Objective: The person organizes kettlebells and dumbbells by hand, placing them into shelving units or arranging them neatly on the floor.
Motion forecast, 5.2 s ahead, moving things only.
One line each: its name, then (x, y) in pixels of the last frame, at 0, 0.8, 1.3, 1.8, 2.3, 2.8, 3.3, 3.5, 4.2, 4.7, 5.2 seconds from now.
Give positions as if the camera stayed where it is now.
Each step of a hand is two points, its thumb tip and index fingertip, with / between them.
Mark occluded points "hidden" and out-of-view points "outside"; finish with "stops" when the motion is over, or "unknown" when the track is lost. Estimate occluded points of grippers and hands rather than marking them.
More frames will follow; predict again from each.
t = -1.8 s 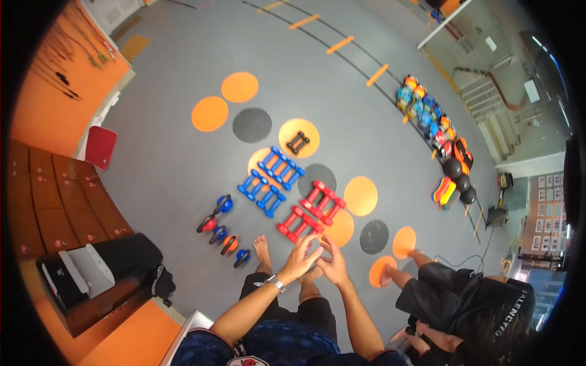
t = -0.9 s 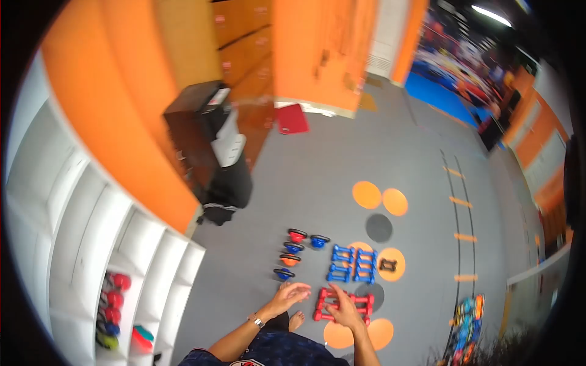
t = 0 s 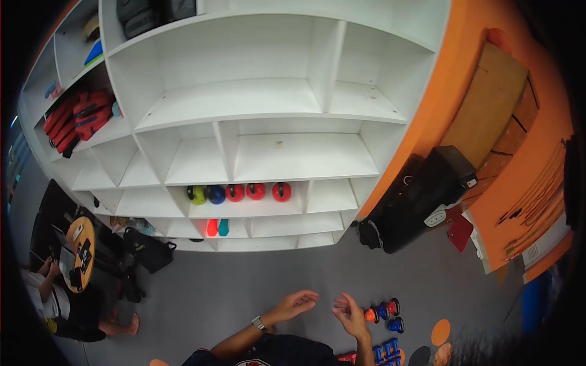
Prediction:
red kettlebell with black handle: (281, 192) (281, 192) (281, 192) (281, 192) (281, 192) (281, 192) (280, 192) (280, 199) (282, 208) (295, 276) (356, 308)
left hand: (313, 304)/(318, 296) (317, 272)/(318, 265) (310, 261)/(310, 257) (286, 247)/(285, 242) (279, 240)/(277, 235) (285, 205)/(276, 199) (286, 201)/(284, 198) (284, 212)/(283, 210) (285, 219)/(285, 218) (310, 277)/(306, 278) (371, 301)/(367, 303)
right hand: (334, 311)/(343, 293) (325, 282)/(325, 265) (326, 265)/(322, 252) (302, 220)/(300, 214) (289, 201)/(287, 189) (284, 182)/(278, 174) (285, 186)/(279, 184) (279, 194)/(277, 195) (286, 199)/(282, 202) (295, 262)/(296, 267) (350, 302)/(353, 304)

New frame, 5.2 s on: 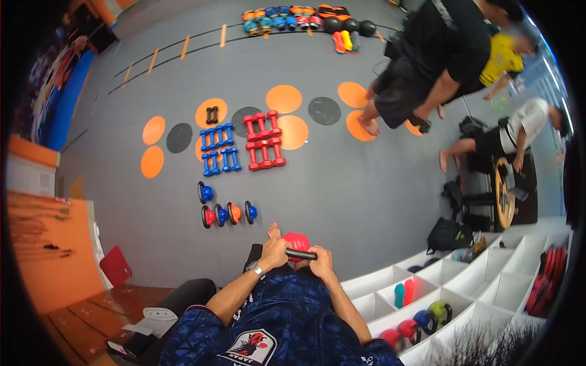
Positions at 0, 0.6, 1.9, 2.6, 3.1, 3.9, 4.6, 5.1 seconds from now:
red kettlebell with black handle: (297, 245) (254, 226) (199, 204) (218, 189) stops
left hand: (284, 255)/(289, 253) (244, 238)/(247, 238) (196, 215)/(191, 209) (217, 210)/(215, 207) (213, 213)/(211, 210) (217, 210)/(214, 207) (169, 208)/(164, 196) (190, 214)/(189, 201)
right hand: (312, 256)/(309, 253) (271, 226)/(262, 225) (197, 193)/(195, 197) (213, 183)/(213, 184) (216, 184)/(216, 185) (204, 191)/(203, 190) (172, 202)/(167, 184) (206, 224)/(212, 197)

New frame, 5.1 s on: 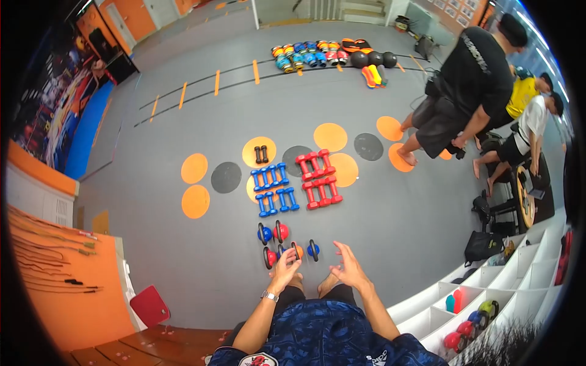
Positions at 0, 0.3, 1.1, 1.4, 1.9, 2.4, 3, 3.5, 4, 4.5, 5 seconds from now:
left hand: (300, 260)/(294, 247) (322, 260)/(316, 244) (361, 290)/(368, 273) (398, 299)/(407, 284) (431, 320)/(440, 310) (449, 313)/(453, 307) (461, 294)/(462, 290) (453, 315)/(454, 312) (460, 333)/(466, 329) (459, 337)/(461, 336) (444, 335)/(447, 335)
right hand: (331, 267)/(336, 242) (366, 272)/(381, 247) (379, 324)/(402, 316) (407, 333)/(424, 331) (417, 355)/(428, 356) (430, 350)/(439, 348) (452, 336)/(458, 340) (465, 339)/(464, 348) (463, 354)/(460, 350) (464, 346)/(460, 345) (464, 331)/(462, 331)

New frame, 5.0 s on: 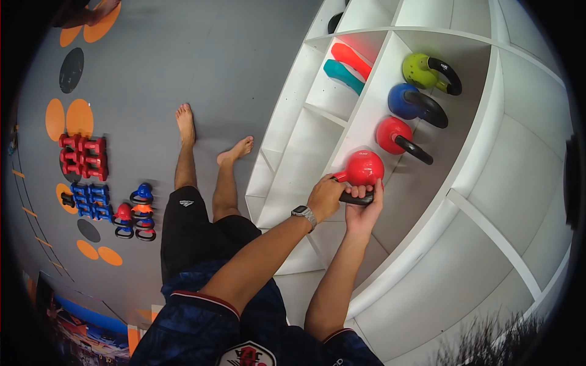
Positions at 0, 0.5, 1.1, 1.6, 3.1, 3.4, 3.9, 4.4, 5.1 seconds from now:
red kettlebell with black handle: (363, 171) (358, 171) (224, 164) (102, 180) (102, 240) (114, 232) (119, 205) (122, 200) (121, 200)
left hand: (338, 198)/(345, 194) (336, 200)/(343, 192) (234, 227)/(238, 222) (109, 214)/(111, 211) (101, 258)/(99, 256) (115, 258)/(114, 255) (124, 239)/(124, 237) (122, 233)/(122, 232) (117, 240)/(117, 240)
right hand: (380, 180)/(372, 188) (376, 177)/(370, 190) (213, 170)/(222, 177) (77, 183)/(78, 192) (94, 249)/(97, 252) (106, 241)/(108, 244) (116, 215)/(116, 214) (119, 209)/(118, 208) (109, 234)/(110, 223)

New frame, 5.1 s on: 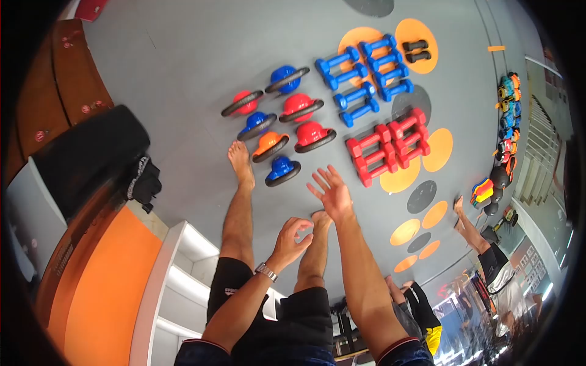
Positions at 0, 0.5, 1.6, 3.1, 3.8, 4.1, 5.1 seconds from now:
left hand: (311, 237)/(311, 227) (308, 329)/(324, 306) outside outside outside outside outside
right hand: (329, 174)/(329, 166) (360, 284)/(374, 245) outside outside outside outside outside/(240, 364)

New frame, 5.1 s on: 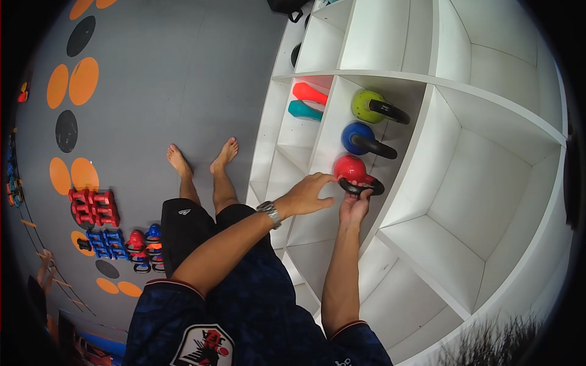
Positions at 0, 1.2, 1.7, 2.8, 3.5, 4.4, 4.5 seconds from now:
red kettlebell with black handle: (352, 173) (336, 176) (251, 205) (110, 271) (108, 266) (130, 233) (130, 230)
left hand: (332, 200)/(337, 180) (305, 195)/(301, 176) (208, 207)/(200, 184) (102, 304)/(106, 282) (102, 292)/(102, 280) (127, 268)/(127, 268) (128, 269)/(127, 268)
right hand: (372, 189)/(365, 182) (349, 169)/(345, 179) (254, 199)/(258, 197) (101, 291)/(106, 287) (103, 282)/(103, 273) (125, 245)/(126, 244) (125, 242)/(126, 241)

